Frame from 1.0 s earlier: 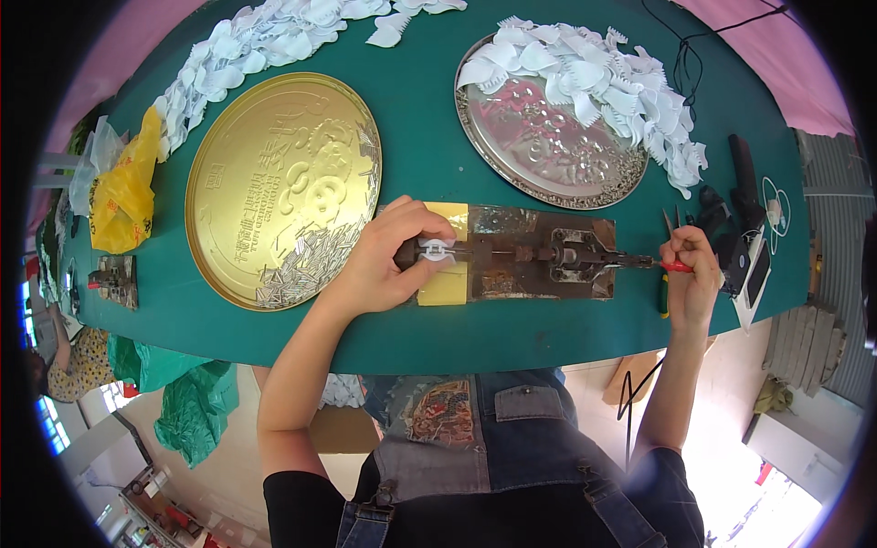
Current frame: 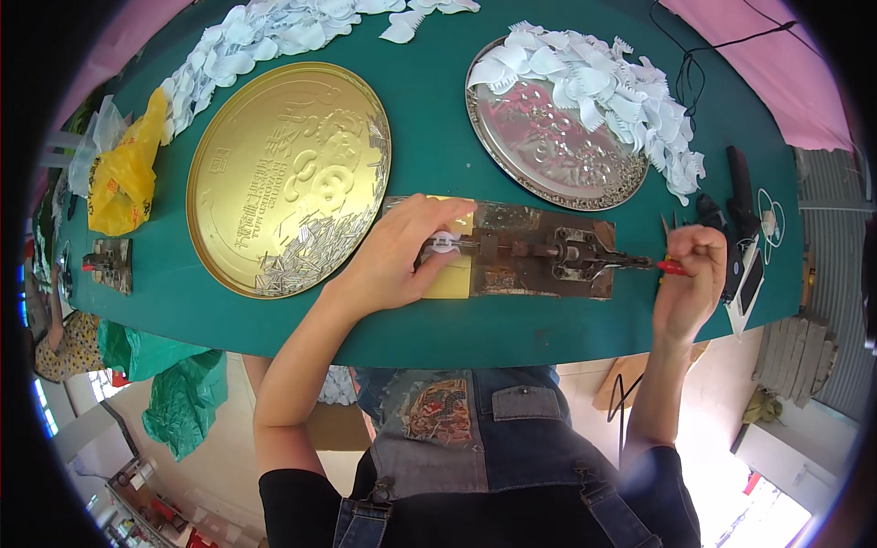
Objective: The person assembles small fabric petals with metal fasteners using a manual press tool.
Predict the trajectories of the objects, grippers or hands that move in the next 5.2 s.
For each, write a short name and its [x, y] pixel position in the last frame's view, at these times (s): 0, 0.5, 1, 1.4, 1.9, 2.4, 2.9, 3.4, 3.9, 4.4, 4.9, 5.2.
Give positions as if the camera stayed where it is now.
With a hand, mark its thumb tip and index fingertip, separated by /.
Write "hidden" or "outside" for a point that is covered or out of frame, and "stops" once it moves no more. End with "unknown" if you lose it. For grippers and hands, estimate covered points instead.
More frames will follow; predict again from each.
red-handled press lever: [671, 266] [634, 257] [675, 265] [658, 261] [641, 263] stops
white petal clip assembly: [443, 242] [443, 240] [447, 241] [450, 238] [271, 352] hidden hidden hidden hidden hidden hidden hidden
white petal piece: hidden hidden hidden hidden hidden hidden [398, 38] [441, 229] [443, 259] [447, 251] stops
white petal piece: hidden hidden hidden hidden hidden hidden hidden [586, 111] [574, 119] [452, 194] [441, 230] [446, 233]
left hand: [450, 253]/[466, 217] [448, 251]/[467, 186] [450, 256]/[461, 206] [454, 254]/[453, 224] [278, 384]/[251, 337] [257, 206]/[250, 182] [378, 51]/[400, 35] [424, 236]/[439, 206] [438, 260]/[438, 251] [443, 256]/[443, 245] [442, 253]/[434, 217] [442, 256]/[441, 223]
right hand: [684, 250]/[685, 238] [675, 246]/[666, 233] [686, 254]/[687, 240] [673, 245]/[655, 232] [673, 240]/[661, 226] [642, 189]/[632, 178] [625, 174]/[614, 163] [582, 115]/[587, 98] [575, 115]/[580, 100] [457, 197]/[457, 182] [458, 239]/[448, 226] [460, 226]/[456, 218]

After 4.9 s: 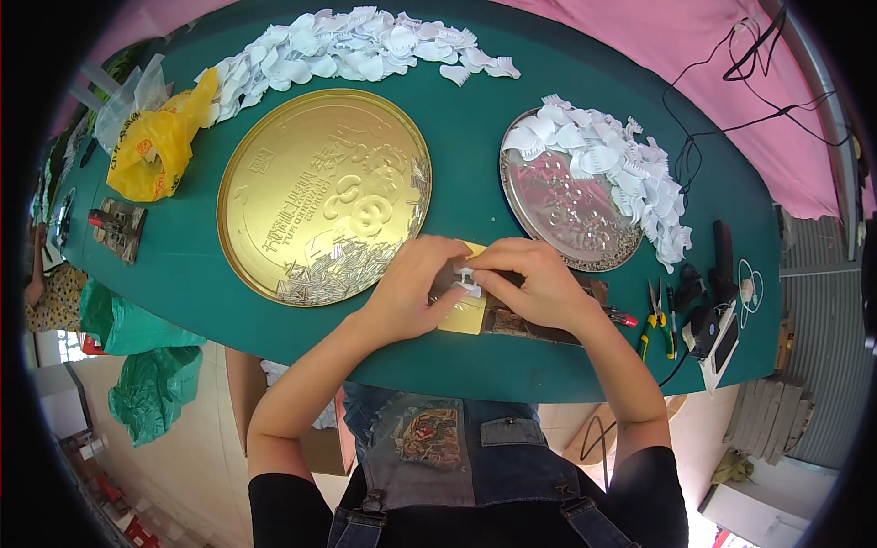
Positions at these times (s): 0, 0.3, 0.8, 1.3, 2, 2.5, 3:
small metal pin: hidden hidden [409, 195] [482, 280] stops
right hand: [479, 282]/[471, 270] [483, 271]/[478, 264] [419, 204]/[421, 200] [485, 274]/[490, 264] [578, 227]/[579, 220] [573, 213]/[577, 208] [586, 227]/[589, 224]

